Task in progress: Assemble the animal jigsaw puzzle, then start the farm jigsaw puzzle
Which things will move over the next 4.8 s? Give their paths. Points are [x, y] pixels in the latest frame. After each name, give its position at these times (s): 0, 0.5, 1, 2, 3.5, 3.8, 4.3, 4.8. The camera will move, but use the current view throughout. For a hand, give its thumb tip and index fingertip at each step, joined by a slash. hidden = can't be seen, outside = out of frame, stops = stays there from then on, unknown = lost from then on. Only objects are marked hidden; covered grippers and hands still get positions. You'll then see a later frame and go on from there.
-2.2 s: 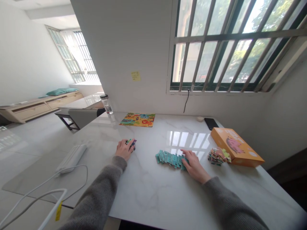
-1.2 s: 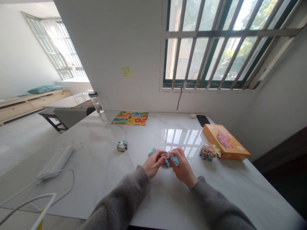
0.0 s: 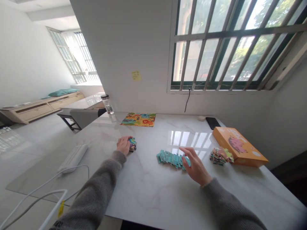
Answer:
stack of teal-backed farm puzzle pieces: [172, 160] [172, 159] [176, 163] [173, 166] [173, 173] [172, 172] [164, 173] [169, 172]
brown puzzle piece with yellow-green stripe: hidden hidden hidden hidden [179, 156] [172, 158] [162, 168] [168, 168]
left hand: [128, 141]/[132, 138] [153, 153]/[154, 146] [174, 161]/[172, 148] [172, 172]/[173, 154] [172, 183]/[175, 167] [170, 183]/[170, 175] [160, 181]/[161, 159] [168, 182]/[168, 165]
right hand: [184, 158]/[179, 148] [188, 161]/[179, 152] [182, 162]/[175, 148] [177, 172]/[170, 156] [183, 158]/[178, 157] [179, 162]/[172, 156] [174, 174]/[164, 165] [171, 170]/[169, 157]

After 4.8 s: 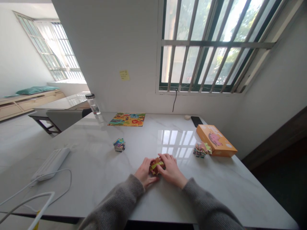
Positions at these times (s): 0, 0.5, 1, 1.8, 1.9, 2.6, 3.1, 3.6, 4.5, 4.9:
stack of teal-backed farm puzzle pieces: [156, 167] [157, 168] [160, 167] [160, 166] [159, 166] [161, 173] [162, 172] [159, 180] [158, 189] [158, 190]
brown puzzle piece with yellow-green stripe: [156, 165] [157, 167] [160, 166] hidden hidden hidden [161, 171] [159, 176] [158, 187] [158, 187]
left hand: [156, 178]/[156, 162] [158, 174]/[157, 159] [159, 174]/[159, 159] [160, 176]/[157, 155] [159, 177]/[156, 157] [158, 184]/[162, 160] [160, 177]/[162, 161] [162, 186]/[163, 165] [150, 163]/[154, 158] [154, 163]/[158, 165]
right hand: [159, 166]/[157, 155] [160, 170]/[156, 152] [162, 166]/[164, 153] [163, 174]/[159, 154] [163, 177]/[158, 157] [165, 185]/[160, 158] [164, 175]/[162, 158] [163, 171]/[161, 168] [160, 195]/[158, 183] [164, 185]/[160, 169]

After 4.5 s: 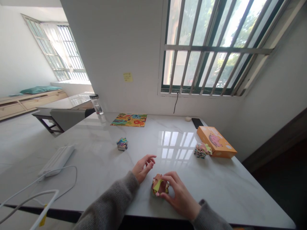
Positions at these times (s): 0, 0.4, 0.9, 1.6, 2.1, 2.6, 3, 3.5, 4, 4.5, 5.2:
brown puzzle piece with yellow-green stripe: [160, 185] [160, 185] [160, 185] [161, 186] [160, 182] [160, 158] [158, 155] [154, 157] [154, 157] [154, 157] hidden
orange, white and green puzzle piece: hidden hidden hidden hidden hidden [160, 185] [160, 185] [160, 185] [160, 185] [161, 185] [158, 157]
left hand: [153, 162]/[156, 158] [156, 162]/[160, 164] [154, 160]/[157, 162] [158, 195]/[161, 180] [152, 188]/[157, 178] [156, 162]/[159, 157] [157, 162]/[159, 151] [152, 161]/[155, 153] [147, 173]/[150, 162] [161, 197]/[159, 181] [155, 165]/[159, 160]
right hand: [162, 192]/[160, 180] [166, 182]/[162, 167] [163, 154]/[160, 151] [164, 156]/[160, 154] [164, 156]/[160, 153] [163, 152]/[163, 156] [161, 154]/[163, 158] [166, 157]/[162, 152] [166, 158]/[162, 153] [166, 158]/[162, 153] [166, 155]/[162, 152]

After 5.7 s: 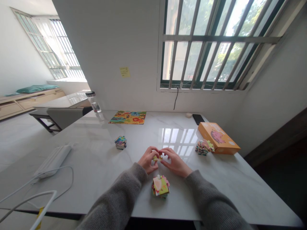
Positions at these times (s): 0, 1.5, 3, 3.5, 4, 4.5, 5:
yellow-green and peach puzzle piece: [161, 185] [161, 185] [161, 185] [161, 185] [161, 184] [160, 157] [161, 154]
left hand: [155, 163]/[159, 159] [151, 157]/[155, 154] [147, 154]/[150, 152] [157, 182]/[158, 175] [154, 191]/[157, 184] [153, 164]/[157, 162] [157, 160]/[160, 156]
right hand: [161, 161]/[158, 152] [169, 157]/[163, 151] [173, 154]/[169, 151] [172, 154]/[168, 151] [172, 154]/[168, 151] [166, 153]/[162, 148] [163, 153]/[161, 148]

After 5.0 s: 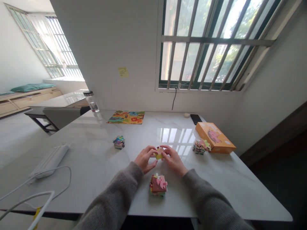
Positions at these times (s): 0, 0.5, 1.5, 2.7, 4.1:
yellow-green and peach puzzle piece: [159, 153] [146, 142] [145, 139] stops
brown and pink corner puzzle piece: [159, 183] [159, 183] [159, 183] [159, 183] [137, 161]
left hand: [155, 160]/[158, 155] [143, 146]/[146, 143] [145, 150]/[149, 142] [145, 186]/[150, 177] [133, 164]/[136, 162]
right hand: [161, 152]/[159, 147] [163, 152]/[160, 147] [163, 154]/[159, 149] [161, 160]/[159, 160] [163, 159]/[158, 158]

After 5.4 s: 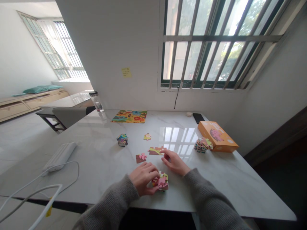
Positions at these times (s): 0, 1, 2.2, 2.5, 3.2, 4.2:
brown puzzle piece with yellow-green stripe: [153, 151] [154, 151] [167, 151] [166, 152] [162, 152] [164, 152]
orange, white and green puzzle piece: [162, 151] [162, 151] [174, 151] [173, 152] hidden [172, 152]
pink pig puzzle piece: [162, 181] [146, 151] [155, 153] stops
left hand: [158, 187]/[159, 180] [142, 154]/[142, 152] [152, 155]/[154, 153] [153, 154]/[156, 153] [153, 154]/[156, 153] [140, 143]/[143, 143]
right hand: [163, 159]/[160, 155] [163, 155]/[158, 152] [171, 153]/[168, 149] [170, 154]/[166, 148] [166, 154]/[163, 153] [176, 149]/[174, 147]

